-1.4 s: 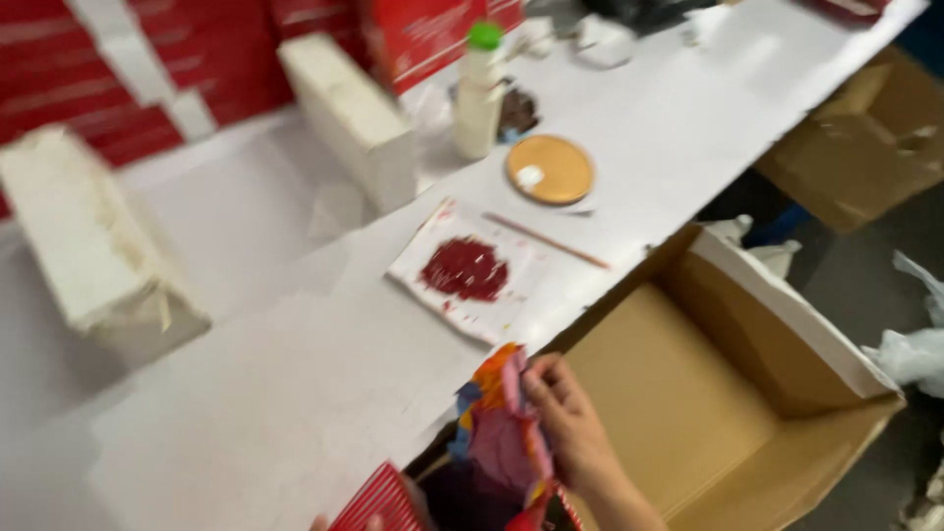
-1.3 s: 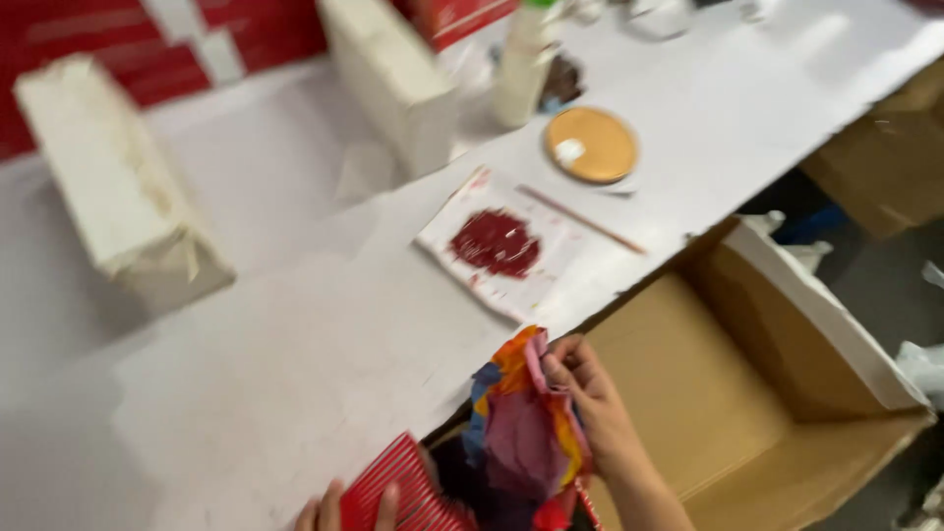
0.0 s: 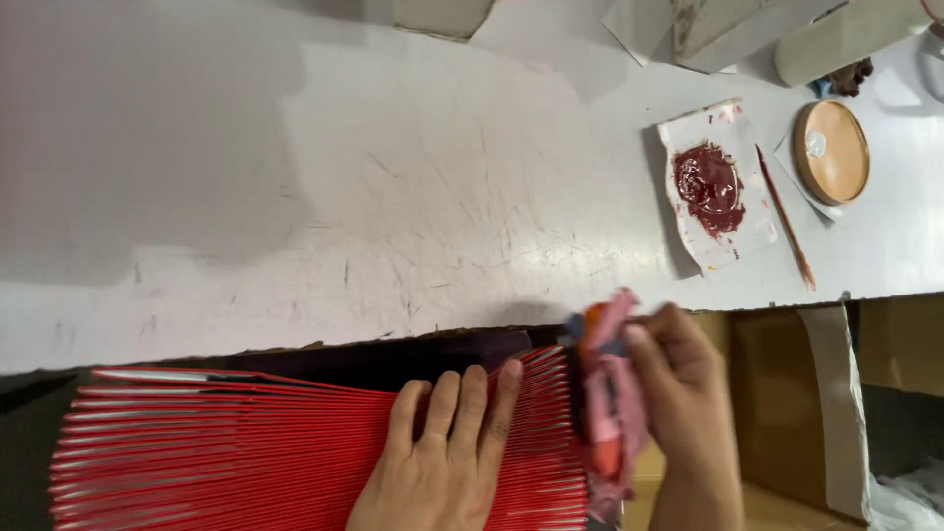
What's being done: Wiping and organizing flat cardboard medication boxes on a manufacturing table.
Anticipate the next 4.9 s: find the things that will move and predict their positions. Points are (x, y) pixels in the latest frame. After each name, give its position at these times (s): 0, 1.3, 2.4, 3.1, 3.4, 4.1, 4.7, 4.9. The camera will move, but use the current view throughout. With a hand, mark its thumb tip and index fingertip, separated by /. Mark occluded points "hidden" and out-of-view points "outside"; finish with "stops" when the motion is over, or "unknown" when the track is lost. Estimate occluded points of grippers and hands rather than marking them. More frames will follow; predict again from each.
multicolored cloth rag: (609, 398) (541, 457) (534, 380) (550, 425) (551, 439) (571, 458) (578, 383) (557, 405)
stack of flat red medication boxes: (317, 454) (262, 454) (327, 388) (401, 363) (386, 369) (347, 386) (325, 409) (315, 414)
left hand: (489, 448)/(498, 367) (442, 473)/(453, 321) (475, 380)/(485, 351) (470, 367)/(484, 340) (470, 375)/(490, 337) (483, 405)/(503, 342) (485, 428)/(490, 339) (476, 438)/(493, 335)
right hand: (618, 340)/(619, 352) (555, 424)/(576, 442) (576, 342)/(583, 340) (555, 438)/(572, 434) (554, 466)/(591, 466) (575, 484)/(605, 472) (606, 323)/(613, 335) (553, 330)/(558, 335)

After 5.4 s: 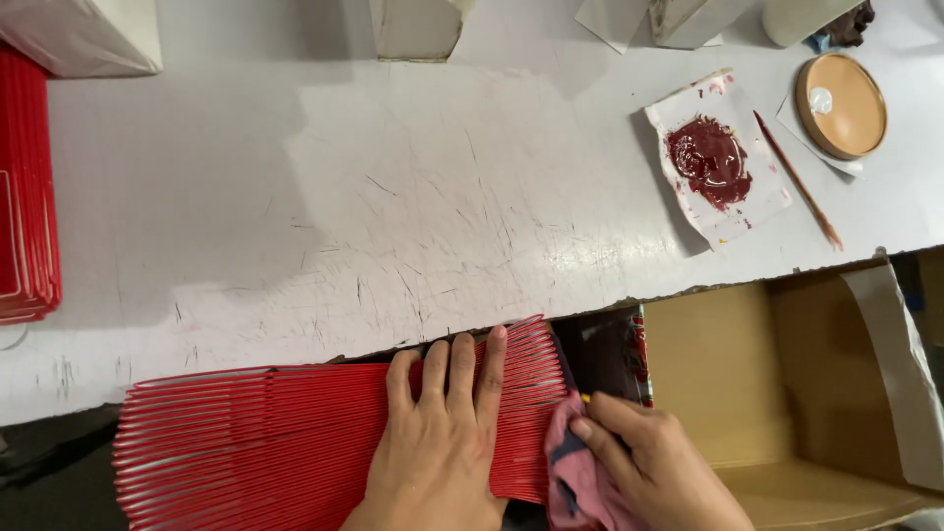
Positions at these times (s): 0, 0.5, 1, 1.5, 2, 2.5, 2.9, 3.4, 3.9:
multicolored cloth rag: (578, 469) (578, 475) (582, 494) (607, 493) (623, 442) (582, 441) (583, 397) (550, 378) (599, 383)
stack of flat red medication boxes: (339, 440) (350, 433) (345, 436) (357, 431) (351, 444) (338, 438) stops
left hand: (496, 496)/(490, 332) (506, 470)/(490, 322) (508, 456)/(487, 316) (505, 451)/(491, 316) (496, 473)/(487, 329) (494, 474)/(487, 323) (492, 481)/(485, 330) (495, 450)/(488, 351) (487, 434)/(481, 367)
right hand: (579, 424)/(589, 429) (584, 465)/(605, 423) (572, 483)/(591, 431) (590, 472)/(604, 435) (618, 444)/(623, 405) (600, 435)/(610, 400) (585, 369)/(603, 343) (560, 331)/(569, 315) (590, 330)/(582, 322)

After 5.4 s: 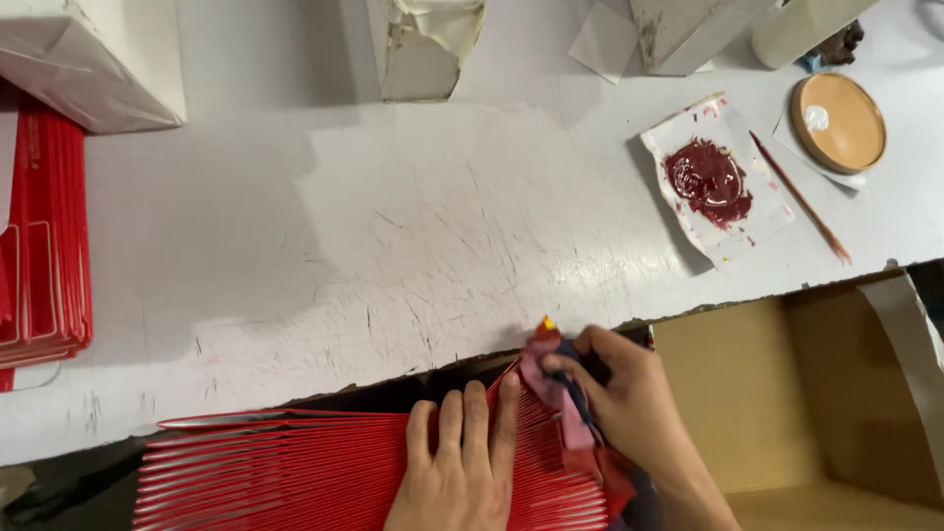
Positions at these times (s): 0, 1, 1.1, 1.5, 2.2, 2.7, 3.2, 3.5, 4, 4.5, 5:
multicolored cloth rag: (569, 406) (584, 485) (590, 490) (582, 422) (594, 430) (610, 430) (576, 453) (600, 427) (571, 460) (607, 513) (612, 404)
stack of flat red medication boxes: (369, 472) (346, 481) (345, 480) (353, 474) (352, 472) (354, 480) (350, 486) (353, 484) (349, 493) (352, 479) (376, 479)
left hand: (503, 455)/(500, 381) (509, 512)/(494, 378) (499, 485)/(495, 377) (538, 521)/(491, 370) (498, 465)/(498, 377) (502, 480)/(495, 379) (497, 479)/(497, 386) (503, 483)/(500, 387) (495, 482)/(497, 386) (512, 530)/(497, 370) outside/(500, 371)
right hand: (554, 365)/(567, 372) (566, 441)/(570, 435) (575, 460)/(578, 453) (587, 374)/(585, 361) (575, 386)/(568, 376) (642, 372)/(634, 365) (554, 404)/(544, 372) (600, 378)/(584, 367) (555, 401)/(558, 404) (589, 472)/(585, 468) (626, 346)/(605, 338)

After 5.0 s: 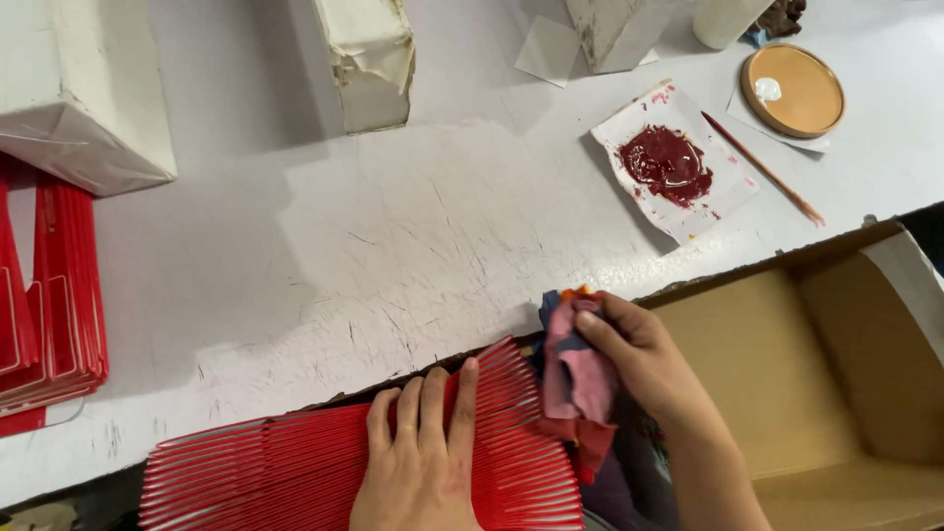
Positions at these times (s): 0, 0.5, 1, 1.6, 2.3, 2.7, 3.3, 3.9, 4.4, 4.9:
multicolored cloth rag: (578, 376) (556, 396) (572, 393) (567, 403) (582, 400) (571, 434) (517, 402) (535, 425) (559, 442) (636, 487)
stack of flat red medication boxes: (354, 465) (343, 461) (329, 456) (328, 466) (332, 466) (321, 463) (334, 463) (330, 443) (365, 421) (328, 486)
left hand: (521, 506)/(461, 355) (469, 443)/(461, 376) (477, 444)/(458, 379) (468, 445)/(464, 385) (471, 451)/(456, 375) (482, 477)/(446, 353) (460, 446)/(456, 385) (465, 430)/(466, 356) (476, 430)/(466, 345) (501, 510)/(452, 341)
right hand: (583, 319)/(567, 315) (521, 336)/(514, 336) (538, 339)/(531, 336) (538, 362)/(528, 343) (555, 353)/(551, 345) (545, 404)/(539, 374) (495, 358)/(516, 356) (530, 414)/(537, 387) (569, 455)/(578, 440) (624, 459)/(606, 435)

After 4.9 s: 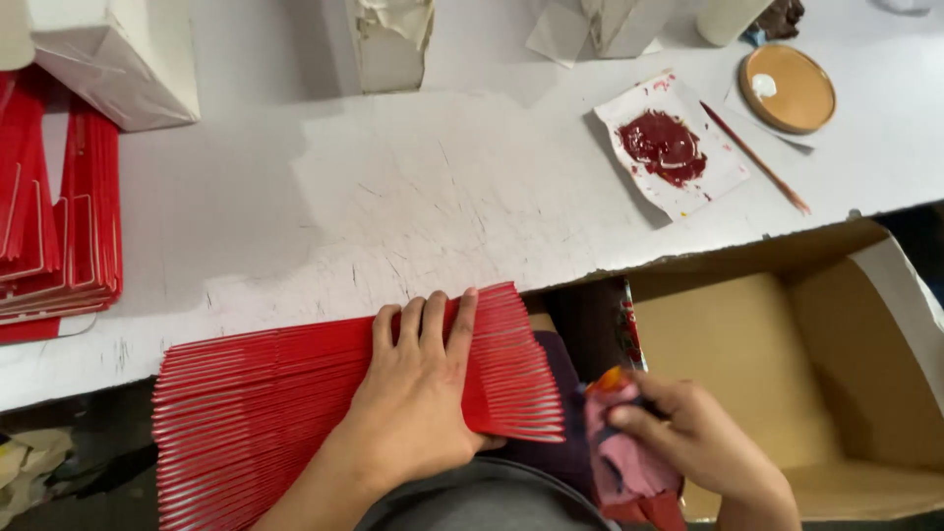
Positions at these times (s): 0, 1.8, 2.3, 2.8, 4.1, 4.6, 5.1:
multicolored cloth rag: (627, 450) (495, 162) stops
stack of flat red medication boxes: (347, 406) (337, 379) (343, 397) (340, 413) hidden hidden hidden
right hand: (617, 413)/(601, 393) (416, 315)/(400, 263) (401, 446)/(349, 345) (383, 469)/(338, 312) unknown

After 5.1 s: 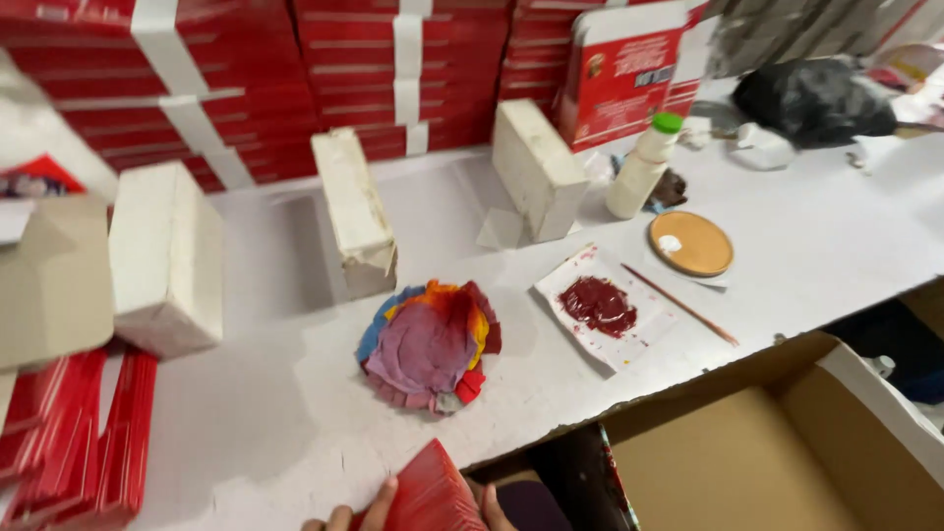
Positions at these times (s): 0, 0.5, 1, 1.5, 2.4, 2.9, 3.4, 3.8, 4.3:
multicolored cloth rag: (428, 347) (428, 347) (428, 322) (446, 434) (427, 452) (419, 488) (467, 464) (422, 479) (447, 473)

